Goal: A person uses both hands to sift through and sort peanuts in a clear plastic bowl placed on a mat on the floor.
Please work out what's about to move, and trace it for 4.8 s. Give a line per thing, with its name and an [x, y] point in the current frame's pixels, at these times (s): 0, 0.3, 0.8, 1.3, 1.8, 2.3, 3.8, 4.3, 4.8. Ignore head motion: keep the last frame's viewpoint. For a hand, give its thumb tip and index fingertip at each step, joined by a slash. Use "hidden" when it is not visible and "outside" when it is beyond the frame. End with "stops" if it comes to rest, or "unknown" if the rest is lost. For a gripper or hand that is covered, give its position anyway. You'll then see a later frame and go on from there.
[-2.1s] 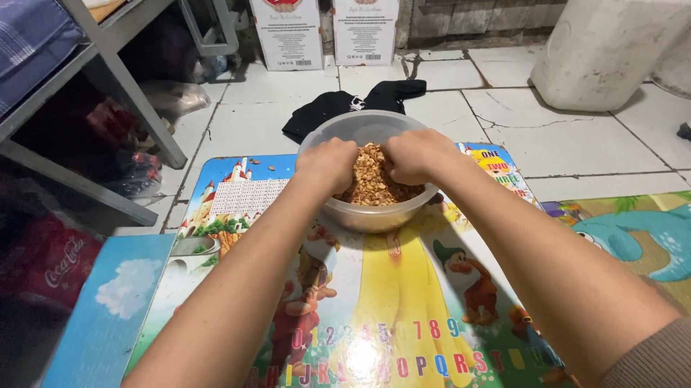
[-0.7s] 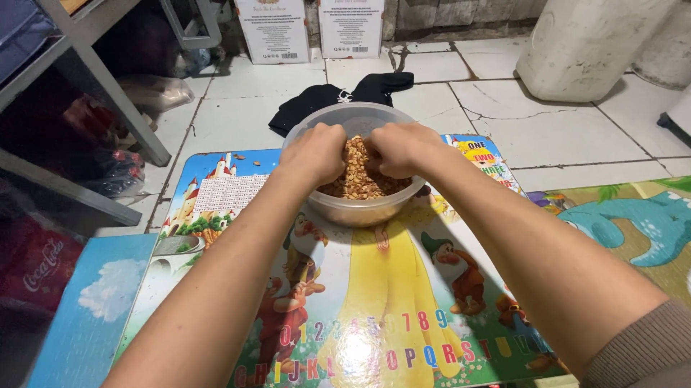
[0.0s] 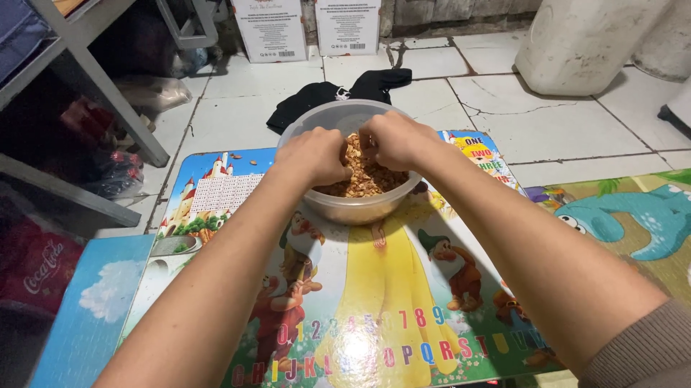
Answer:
left hand: [351, 171]/[338, 164] [353, 173]/[341, 164] [333, 157]/[326, 153] [326, 161]/[329, 159] [325, 158]/[336, 159] [352, 167]/[333, 156] [332, 161]/[342, 160] [347, 152]/[341, 150] [349, 191]/[348, 182]
right hand: [377, 154]/[368, 145] [379, 153]/[362, 140] [362, 169]/[361, 143] [375, 168]/[375, 161] [366, 173]/[373, 161] [351, 179]/[359, 170] [367, 156]/[372, 153] [359, 164]/[364, 158] [359, 183]/[366, 176]

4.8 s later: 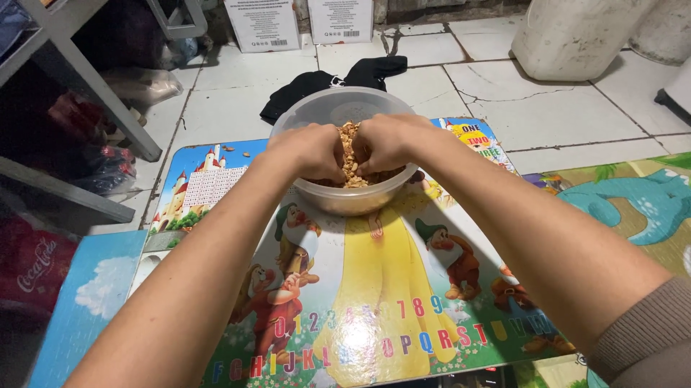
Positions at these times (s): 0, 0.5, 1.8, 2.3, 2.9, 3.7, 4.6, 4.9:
pile of peanuts: [350, 160] [349, 157] [347, 155] [347, 141] [344, 156] [351, 170] stops
left hand: [344, 182]/[342, 172] [340, 180]/[339, 171] [324, 137]/[326, 133] [340, 209]/[334, 168] [339, 200]/[335, 167] [329, 154]/[330, 159] [336, 158]/[330, 148] [330, 153]/[328, 147]
right hand: [354, 173]/[361, 165] [360, 184]/[365, 170] [364, 134]/[358, 135] [344, 197]/[340, 164] [347, 198]/[351, 180] [369, 148]/[371, 148] [362, 162]/[365, 154] [373, 160]/[369, 151]

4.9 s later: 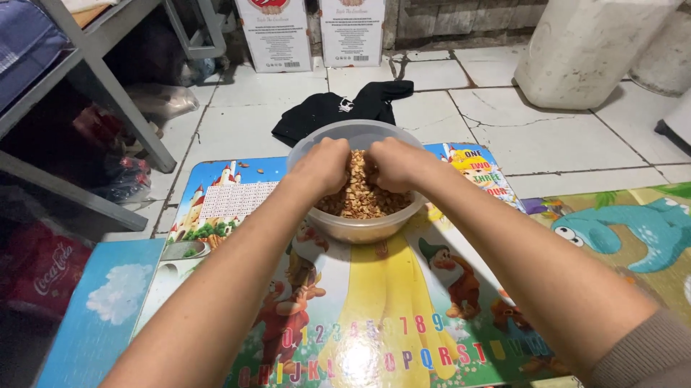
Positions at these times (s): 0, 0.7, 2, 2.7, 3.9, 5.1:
left hand: [340, 171]/[338, 166] [354, 167]/[355, 164] [354, 167]/[358, 164] [340, 171]/[333, 168] [344, 171]/[341, 168] [354, 153]/[345, 159]
right hand: [380, 180]/[376, 171] [353, 178]/[368, 174] [362, 163]/[364, 174] [369, 165]/[373, 172] [362, 173]/[360, 158] [368, 162]/[366, 160]

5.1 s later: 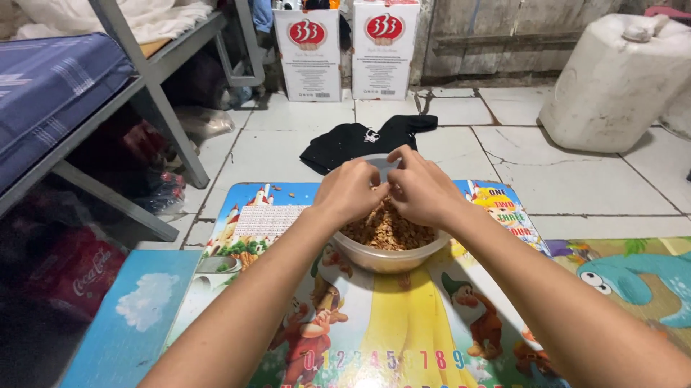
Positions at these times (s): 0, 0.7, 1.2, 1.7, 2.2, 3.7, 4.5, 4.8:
left hand: [385, 186]/[376, 191] [408, 60]/[396, 79] [402, 15]/[435, 47] [415, 97]/[415, 90] [358, 122]/[341, 115] [360, 204]/[363, 206] [363, 206]/[366, 202] [362, 209]/[366, 208]
right hand: [397, 196]/[394, 193] [437, 62]/[405, 82] [411, 88]/[392, 62] unknown

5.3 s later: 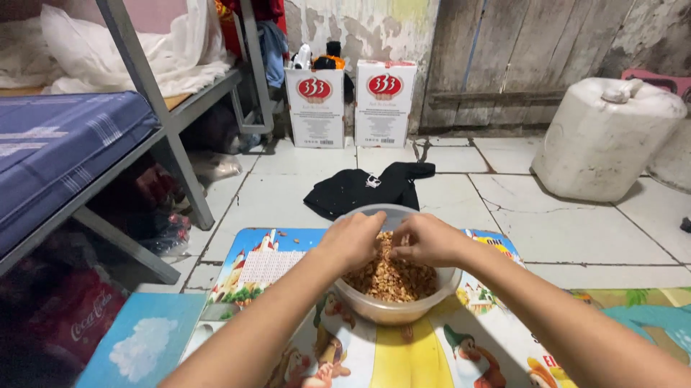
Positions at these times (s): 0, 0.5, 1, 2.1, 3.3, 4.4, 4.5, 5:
left hand: [379, 241]/[378, 232] [362, 251]/[365, 249] [369, 257]/[374, 256] [376, 254]/[381, 240] [363, 246]/[363, 248] [387, 267]/[380, 257] [382, 268]/[379, 263] [369, 254]/[377, 255]
right hand: [394, 250]/[395, 248] [377, 271]/[377, 267] [403, 228]/[402, 231] [399, 253]/[393, 241] [406, 255]/[402, 248] [396, 267]/[399, 262] [398, 268]/[398, 262] [403, 258]/[397, 251]

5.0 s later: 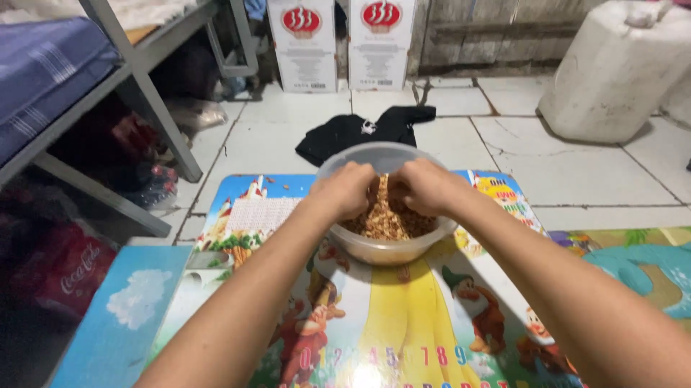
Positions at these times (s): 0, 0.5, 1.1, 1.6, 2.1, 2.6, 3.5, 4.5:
left hand: [364, 198]/[372, 198] [357, 197]/[360, 195] [362, 223]/[364, 213] [383, 208]/[375, 210] [391, 185]/[393, 203] [381, 190]/[381, 194] [357, 209]/[360, 206] [368, 199]/[364, 200]
right hand: [401, 200]/[395, 194] [396, 205]/[401, 205] [388, 229]/[385, 219] [383, 198]/[381, 201] [388, 187]/[387, 195] [390, 191]/[390, 201] [403, 209]/[405, 212] [398, 205]/[397, 203]

